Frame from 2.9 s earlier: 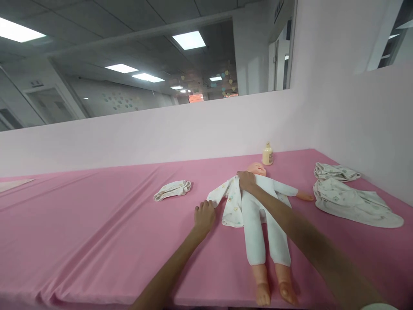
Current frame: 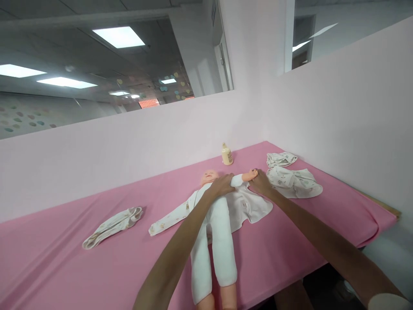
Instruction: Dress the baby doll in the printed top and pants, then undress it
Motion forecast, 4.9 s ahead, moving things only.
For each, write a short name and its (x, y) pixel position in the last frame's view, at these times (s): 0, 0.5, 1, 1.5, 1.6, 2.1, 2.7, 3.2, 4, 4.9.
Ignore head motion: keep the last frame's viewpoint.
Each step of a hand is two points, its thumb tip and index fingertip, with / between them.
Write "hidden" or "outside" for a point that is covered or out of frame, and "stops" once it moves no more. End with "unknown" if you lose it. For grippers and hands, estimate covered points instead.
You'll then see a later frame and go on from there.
printed baby top: (232, 205) (234, 205) (235, 204) (237, 204) (236, 204) (234, 199) (229, 204) (227, 203) (217, 204) (222, 209)
left hand: (235, 189)/(235, 183) (255, 184)/(253, 181) (249, 186)/(245, 187) (246, 183)/(243, 185) (244, 185)/(242, 185) (231, 187)/(234, 187) (197, 217)/(196, 218) (196, 209)/(197, 218) (212, 200)/(212, 189) (209, 190)/(208, 191)

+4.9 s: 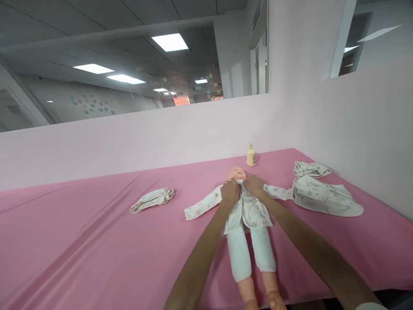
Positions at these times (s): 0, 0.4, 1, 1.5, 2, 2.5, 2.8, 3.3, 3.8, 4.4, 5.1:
left hand: (235, 185)/(234, 185) (235, 181)/(234, 184) (233, 184)/(234, 185) (234, 183)/(235, 184) (236, 182)/(236, 186) (238, 182)/(239, 184) (239, 182)/(239, 185) (239, 185)/(239, 191) (237, 183)/(238, 187) (238, 190)/(238, 188) (231, 192)/(234, 196)

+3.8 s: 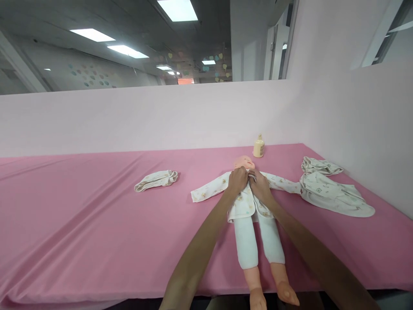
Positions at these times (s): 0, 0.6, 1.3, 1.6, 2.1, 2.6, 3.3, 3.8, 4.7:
left hand: (244, 172)/(246, 177) (245, 179)/(245, 178) (239, 180)/(241, 185) (241, 181)/(243, 185) (246, 182)/(247, 185) (245, 186)/(249, 187) (246, 179)/(245, 188) (246, 179)/(246, 186) (250, 201)/(249, 194)
right hand: (252, 178)/(246, 174) (255, 177)/(251, 174) (259, 184)/(260, 188) (259, 183)/(257, 187) (258, 181)/(253, 183) (253, 182)/(248, 183) (254, 189)/(244, 184) (253, 186)/(248, 182) (260, 202)/(256, 202)

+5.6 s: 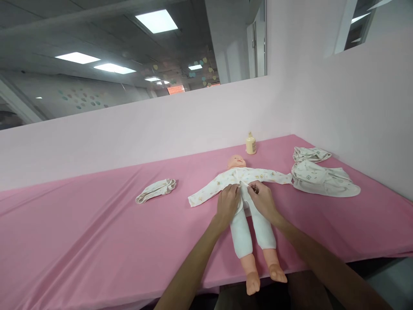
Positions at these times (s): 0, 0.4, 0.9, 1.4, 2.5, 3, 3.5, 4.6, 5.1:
left hand: (237, 190)/(240, 192) (240, 191)/(243, 191) (240, 194)/(243, 193) (241, 193)/(245, 198) (242, 190)/(242, 194) (224, 222)/(229, 214) (219, 191)/(216, 202) (220, 199)/(222, 204) (190, 187)/(192, 187)
right hand: (249, 187)/(248, 191) (248, 186)/(246, 189) (246, 190)/(245, 193) (246, 192)/(241, 192) (248, 194)/(243, 188) (266, 210)/(261, 204) (260, 209)/(259, 204) (265, 191)/(271, 197) (263, 186)/(271, 193)

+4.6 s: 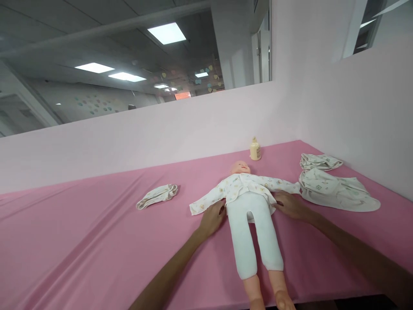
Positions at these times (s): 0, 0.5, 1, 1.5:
printed baby pants: (157, 195) (157, 195) (157, 195) (164, 180)
left hand: (223, 208)/(224, 213) (192, 194)/(193, 193) (167, 194)/(168, 195) (139, 147)/(135, 153)
right hand: (271, 201)/(278, 208) (268, 195)/(278, 203) (271, 195)/(279, 202) (263, 181)/(263, 184)

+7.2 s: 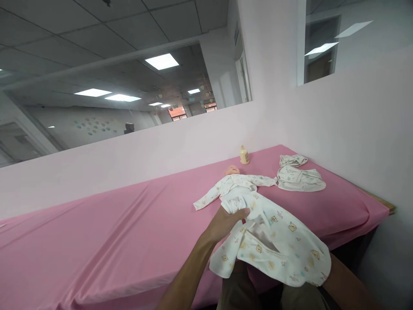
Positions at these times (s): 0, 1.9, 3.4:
baby doll: (240, 190) (240, 190) (234, 201)
printed baby pants: (268, 239) (245, 258) (245, 268)
left hand: (248, 208)/(251, 202) (229, 247)/(230, 248) (230, 241)/(233, 232)

